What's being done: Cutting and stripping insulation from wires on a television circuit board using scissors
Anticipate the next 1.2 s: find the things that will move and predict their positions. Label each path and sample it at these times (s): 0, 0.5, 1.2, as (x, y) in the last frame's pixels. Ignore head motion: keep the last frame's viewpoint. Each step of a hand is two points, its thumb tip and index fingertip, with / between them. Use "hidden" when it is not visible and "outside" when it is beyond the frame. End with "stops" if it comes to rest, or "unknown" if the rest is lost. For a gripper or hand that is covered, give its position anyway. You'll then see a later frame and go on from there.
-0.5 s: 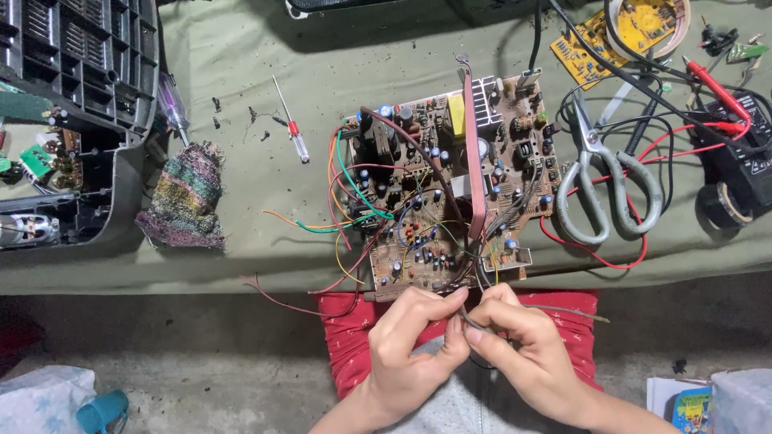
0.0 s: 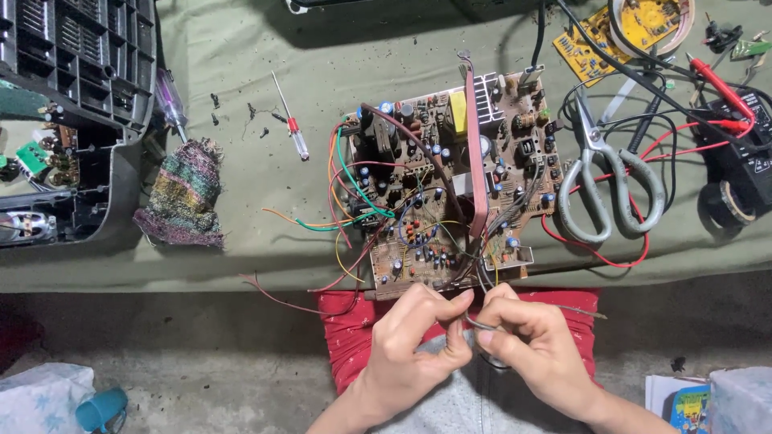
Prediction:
left hand: (459, 329)/(465, 301) (472, 330)/(476, 288) (468, 321)/(475, 286)

